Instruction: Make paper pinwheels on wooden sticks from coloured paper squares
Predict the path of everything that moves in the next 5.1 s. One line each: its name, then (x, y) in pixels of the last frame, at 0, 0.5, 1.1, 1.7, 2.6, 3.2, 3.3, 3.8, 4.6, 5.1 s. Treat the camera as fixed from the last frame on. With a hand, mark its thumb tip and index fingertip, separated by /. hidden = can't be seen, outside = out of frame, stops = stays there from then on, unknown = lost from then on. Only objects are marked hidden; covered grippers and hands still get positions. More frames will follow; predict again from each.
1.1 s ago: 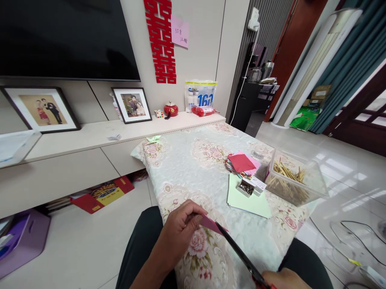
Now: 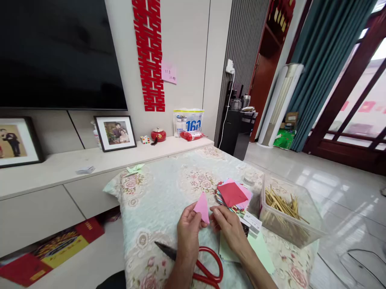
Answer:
pink paper square with diagonal slits: (203, 208) (215, 214) (215, 217) (214, 218) (214, 222) (213, 221) (213, 221) (214, 221) (214, 222) (213, 218)
left hand: (203, 207)/(199, 201) (208, 214)/(209, 206) (212, 217)/(210, 211) (213, 217)/(210, 210) (214, 221)/(211, 216) (212, 219)/(210, 215) (213, 219)/(210, 215) (209, 215)/(209, 210) (207, 215)/(211, 211) (207, 214)/(206, 209)
right hand: (215, 205)/(210, 216) (213, 212)/(217, 219) (214, 212)/(213, 219) (220, 210)/(217, 217) (224, 207)/(219, 213) (221, 210)/(219, 214) (222, 210)/(219, 215) (224, 212)/(223, 216) (220, 217)/(217, 219) (222, 215)/(218, 210)

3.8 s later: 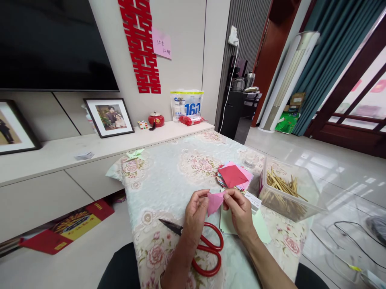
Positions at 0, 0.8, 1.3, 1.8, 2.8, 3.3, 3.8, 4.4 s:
left hand: (210, 197)/(209, 192) (208, 197)/(211, 193) (207, 196)/(207, 191) (215, 203)/(210, 192) (208, 196)/(208, 189) (205, 195)/(196, 185) (207, 197)/(204, 189) (206, 202)/(204, 190)
right hand: (224, 194)/(223, 198) (220, 199)/(217, 201) (222, 197)/(218, 192) (218, 197)/(218, 192) (218, 206)/(208, 208) (225, 196)/(222, 194) (225, 194)/(220, 189) (220, 201)/(219, 187)

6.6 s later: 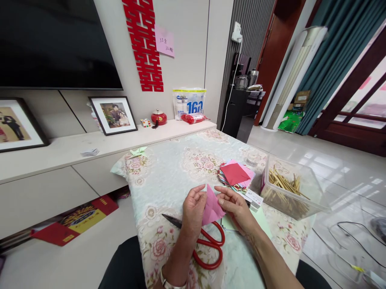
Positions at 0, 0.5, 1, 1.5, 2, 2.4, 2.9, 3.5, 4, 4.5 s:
pink paper square with diagonal slits: (212, 207) (213, 207) (210, 207) (211, 206) (212, 207) (222, 204) (223, 200) (214, 199) (213, 200) (214, 202)
left hand: (209, 193)/(205, 187) (210, 194)/(206, 187) (208, 193)/(204, 187) (208, 193)/(204, 187) (210, 194)/(206, 189) (212, 195)/(213, 189) (221, 209)/(220, 193) (215, 197)/(218, 193) (216, 199)/(219, 192) (216, 200)/(214, 193)
right hand: (218, 200)/(215, 189) (218, 200)/(215, 189) (219, 201)/(215, 189) (218, 202)/(214, 189) (217, 208)/(213, 190) (222, 200)/(220, 186) (227, 199)/(225, 184) (222, 197)/(220, 185) (222, 196)/(222, 183) (225, 195)/(224, 181)

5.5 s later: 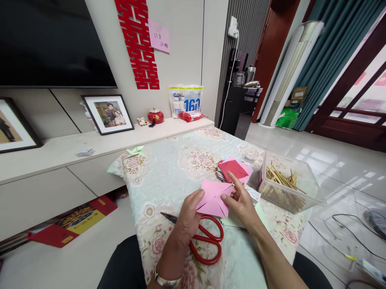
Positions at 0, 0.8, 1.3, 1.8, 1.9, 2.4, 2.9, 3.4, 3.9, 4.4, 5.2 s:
pink paper square with diagonal slits: (215, 197) (220, 199) (216, 202) (205, 190) (204, 189) (209, 192) (210, 191) (210, 190) (209, 191) stops
left hand: (206, 189)/(210, 191) (213, 200)/(218, 190) (212, 193)/(216, 188) (207, 192)/(202, 182) (206, 191)/(202, 181) (205, 187)/(208, 187) (212, 193)/(210, 186) (213, 194)/(212, 188) (210, 193)/(211, 189) (209, 192)/(208, 188) (209, 191)/(207, 188)
right hand: (221, 194)/(227, 171) (224, 190)/(232, 171) (228, 196)/(226, 175) (221, 193)/(227, 173) (216, 196)/(224, 173) (221, 192)/(229, 171) (221, 193)/(228, 172) (222, 192)/(227, 173) (223, 192)/(226, 176) (212, 204)/(206, 206) (210, 206)/(205, 210)

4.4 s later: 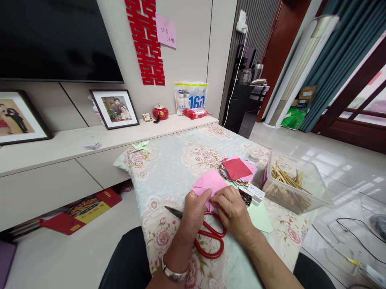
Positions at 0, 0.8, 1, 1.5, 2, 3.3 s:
left hand: (214, 189)/(213, 185) (214, 188)/(212, 184) (215, 189)/(215, 187) (215, 190)/(217, 185) (217, 190)/(220, 188) (219, 192)/(221, 193)
right hand: (216, 201)/(210, 202) (214, 202)/(209, 205) (214, 201)/(211, 206) (217, 198)/(216, 202) (220, 195)/(220, 201) (230, 189)/(229, 181)

